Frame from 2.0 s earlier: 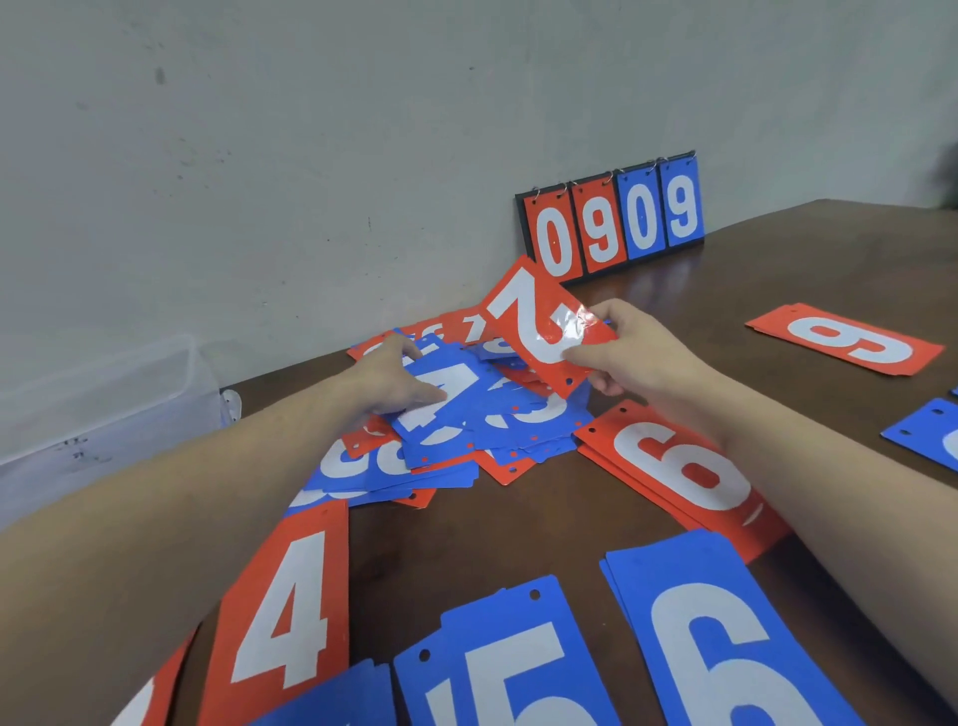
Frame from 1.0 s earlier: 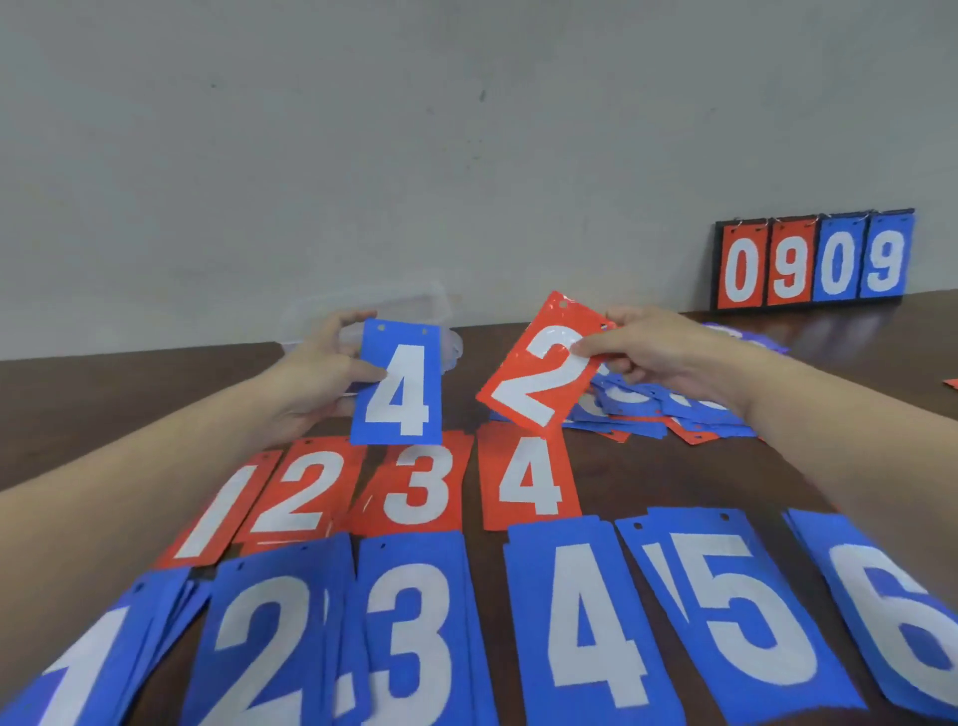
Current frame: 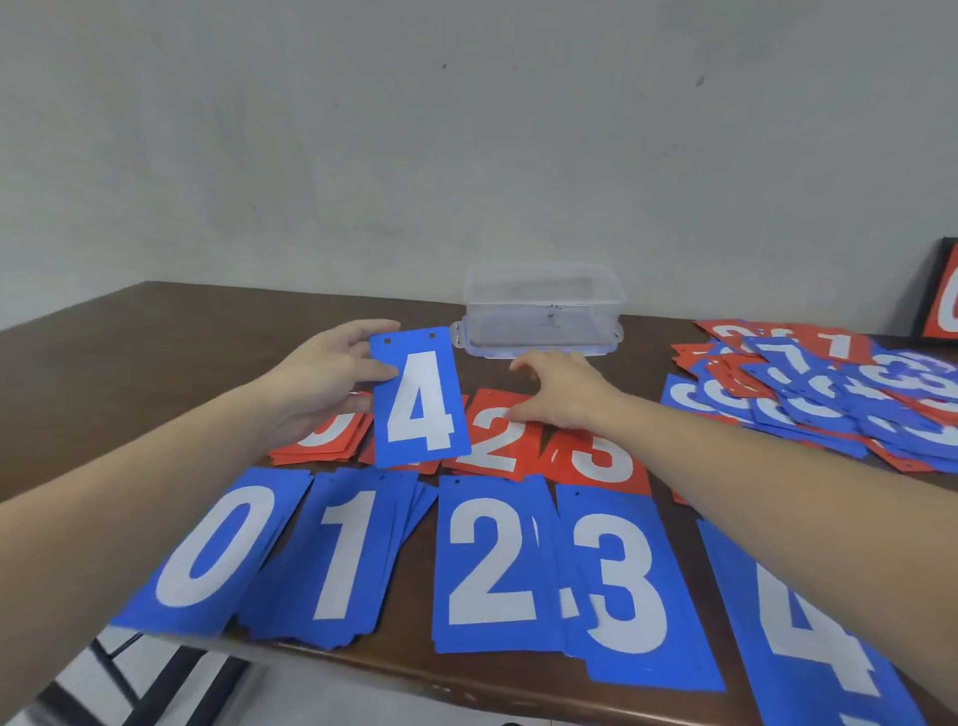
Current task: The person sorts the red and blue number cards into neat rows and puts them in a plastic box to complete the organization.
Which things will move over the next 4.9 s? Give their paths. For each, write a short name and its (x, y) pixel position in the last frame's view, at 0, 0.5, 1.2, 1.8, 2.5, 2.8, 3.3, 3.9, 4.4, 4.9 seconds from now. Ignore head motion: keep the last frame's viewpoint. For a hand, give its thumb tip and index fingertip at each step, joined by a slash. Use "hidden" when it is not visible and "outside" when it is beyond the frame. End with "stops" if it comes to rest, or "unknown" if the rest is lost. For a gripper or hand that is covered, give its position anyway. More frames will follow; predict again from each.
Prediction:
blue number 4 card: (418, 397) (609, 460) (727, 575) stops
blue number 7 card: (786, 356) (786, 356) (786, 356) (786, 356) (786, 356) (754, 356) (762, 352) (774, 331) (808, 341) (758, 356)
blue number 3 card: (906, 380) (906, 380) (906, 380) (906, 380) (906, 380) (900, 376) (916, 394) (932, 372) (926, 365) (913, 373)
left hand: (396, 364)/(401, 332) (588, 396)/(593, 392) (765, 509)/(752, 477) (781, 387)/(785, 380) (801, 361)/(790, 345) (780, 356)/(750, 344) (787, 356)/(753, 326) (792, 340)/(767, 300) (831, 363)/(834, 291) (767, 335)/(782, 291)
right hand: (505, 414)/(511, 372) (677, 383)/(668, 364) (909, 434)/(902, 416) outside/(945, 396) (953, 386)/(935, 366) (915, 376)/(911, 402) (913, 394)/(957, 370) (917, 394)/outside (940, 377)/(948, 330) (933, 353)/(918, 324)

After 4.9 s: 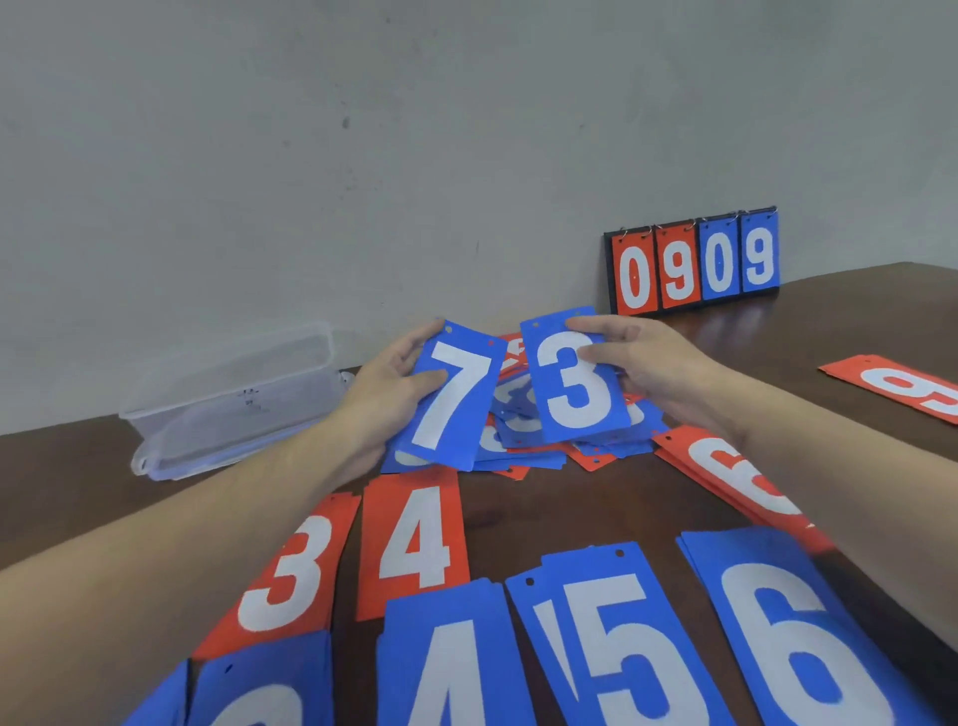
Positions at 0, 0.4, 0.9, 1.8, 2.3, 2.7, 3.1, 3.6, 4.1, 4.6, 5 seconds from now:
blue number 7 card: (451, 395) (355, 447) (206, 550) (232, 581) (539, 522) (823, 524) (927, 565) (917, 599) stops
blue number 3 card: (573, 376) (527, 412) (423, 522) outside stops
left hand: (443, 375)/(448, 326) (339, 425)/(334, 356) (146, 508)/(124, 482) (147, 562)/(149, 521) (498, 495)/(508, 448) (799, 501)/(781, 445) (917, 534)/(921, 478) (796, 477)/(796, 443) (553, 418)/(552, 392) (516, 387)/(511, 365) (544, 358)/(536, 342)
right hand: (580, 354)/(568, 328) (529, 387)/(523, 340) (421, 485)/(411, 429) (343, 578)/(342, 547) (685, 458)/(677, 447) (937, 456)/(932, 448) outside (929, 456)/(922, 449) (700, 407)/(691, 399) (615, 379)/(606, 365) (581, 365)/(596, 338)

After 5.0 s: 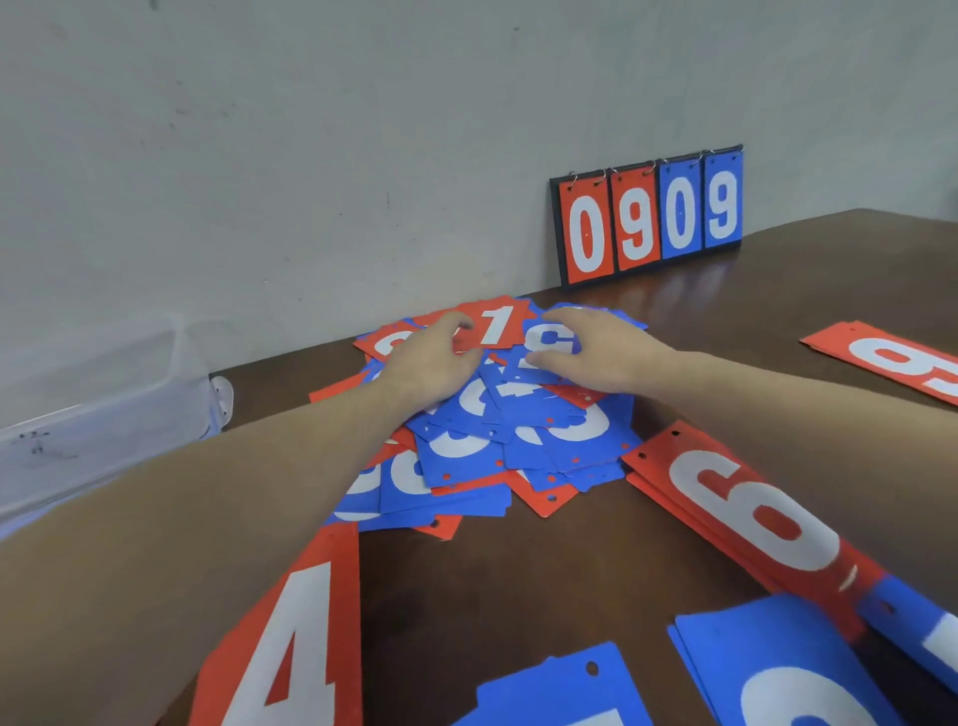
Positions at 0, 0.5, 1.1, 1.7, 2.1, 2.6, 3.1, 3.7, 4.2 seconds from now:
red number 1 card: (494, 323) (499, 321) (495, 327) (489, 306) (418, 344) (198, 485) outside outside outside
blue number 5 card: (545, 344) (549, 345) (557, 350) (571, 317) (527, 355) (422, 463) (188, 573) outside (54, 639)
left hand: (480, 345)/(471, 323) (505, 334)/(480, 309) (519, 338)/(482, 336) (476, 339)/(475, 299) (415, 403)/(401, 308) (155, 455)/(180, 447) outside outside outside
right hand: (528, 355)/(544, 314) (532, 374)/(544, 330) (545, 374)/(555, 314) (583, 356)/(603, 287) (559, 358)/(557, 342) (442, 397)/(431, 413) (191, 557)/(208, 502) outside outside

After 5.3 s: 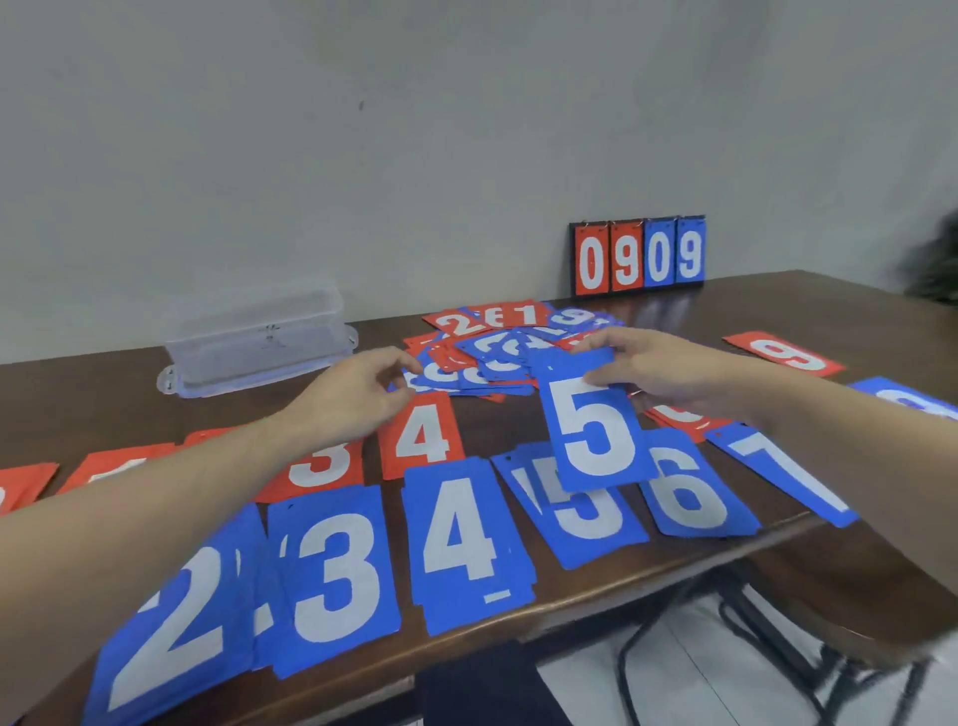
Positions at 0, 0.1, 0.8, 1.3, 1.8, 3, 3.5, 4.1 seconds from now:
blue number 5 card: (593, 419) (608, 430) (573, 497) stops
blue number 2 card: hidden hidden hidden (498, 348) (498, 348) (485, 338) (456, 319) (404, 335)
blue number 6 card: (573, 317) (573, 317) (573, 317) (573, 317) (573, 317) (568, 312) (557, 305) (516, 334)
left hand: (410, 386)/(420, 375) (435, 383)/(446, 372) (448, 374)/(463, 368) (484, 357)/(491, 346) (510, 357)/(509, 333) (486, 349)/(486, 303) (456, 342)/(436, 294) (375, 360)/(361, 340)
right hand: (584, 378)/(571, 360) (601, 389)/(591, 371) (557, 419)/(559, 403) (583, 355)/(575, 352) (585, 331)/(576, 320) (596, 317)/(581, 322) (601, 312)/(582, 313) (561, 325)/(558, 302)

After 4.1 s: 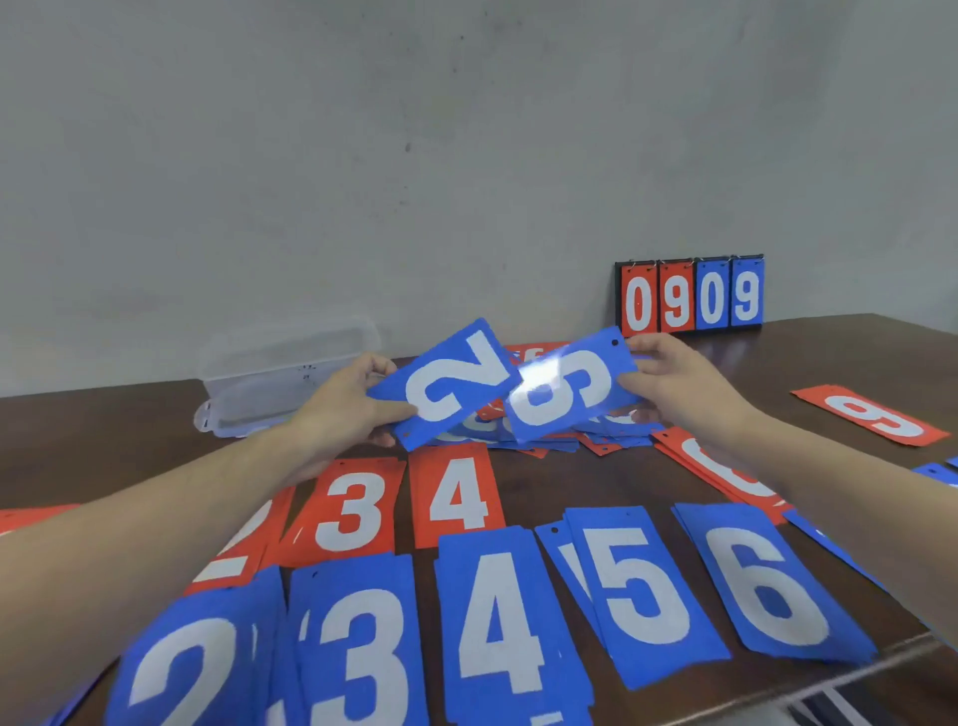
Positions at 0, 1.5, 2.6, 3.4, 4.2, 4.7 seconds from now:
blue number 2 card: (446, 383) (215, 650) (195, 673) stops
blue number 6 card: (567, 386) (335, 476) (744, 489) (742, 569) (755, 580) (755, 580)
left hand: (415, 410)/(402, 388) (191, 572)/(165, 566) (549, 487)/(553, 491) (572, 475)/(578, 477) (542, 398)/(524, 376) (532, 403)/(520, 376)
right hand: (620, 381)/(617, 355) (363, 424)/(353, 409) (754, 436)/(726, 418) (727, 503)/(713, 477) (641, 390)/(632, 382) (585, 384)/(611, 365)

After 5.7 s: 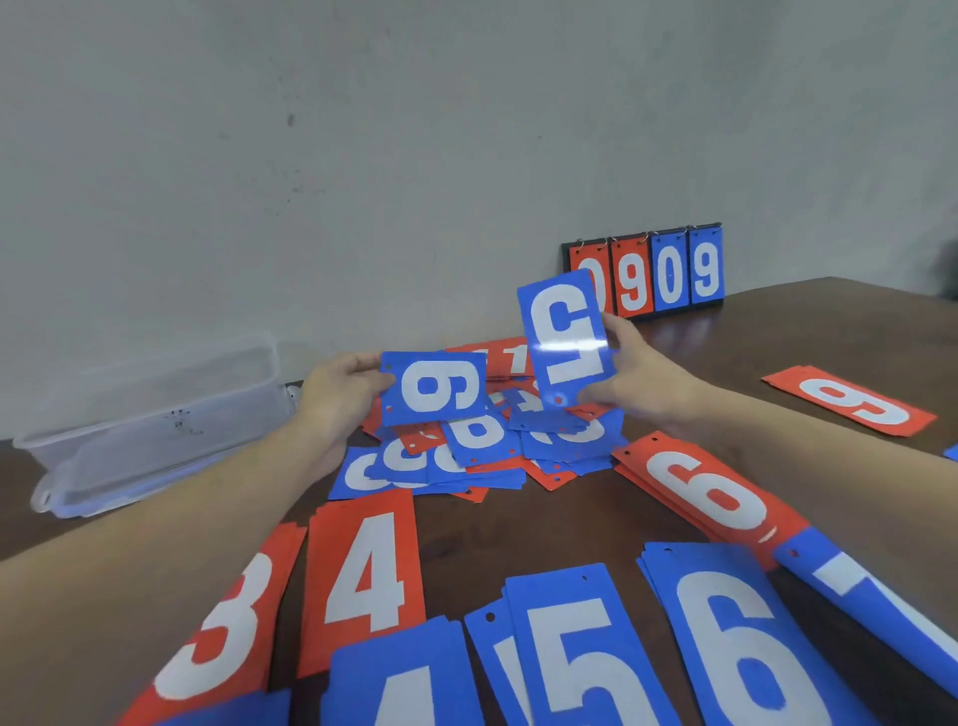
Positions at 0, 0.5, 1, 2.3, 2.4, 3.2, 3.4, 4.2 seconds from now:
blue number 9 card: (434, 388) (385, 442) (389, 505) (467, 554) (477, 551) outside outside outside
blue number 5 card: (567, 338) (544, 415) (576, 423) (586, 659) (568, 645) stops
left hand: (389, 381)/(394, 364) (337, 376)/(343, 366) (348, 436)/(363, 408) (427, 457)/(447, 431) (434, 454)/(451, 426) (912, 420)/(913, 397) outside (774, 410)/(782, 395)
right hand: (576, 402)/(586, 321) (581, 398)/(573, 390) (620, 411)/(613, 387) (562, 591)/(562, 540) (577, 577)/(578, 523) outside outside (902, 424)/(887, 413)

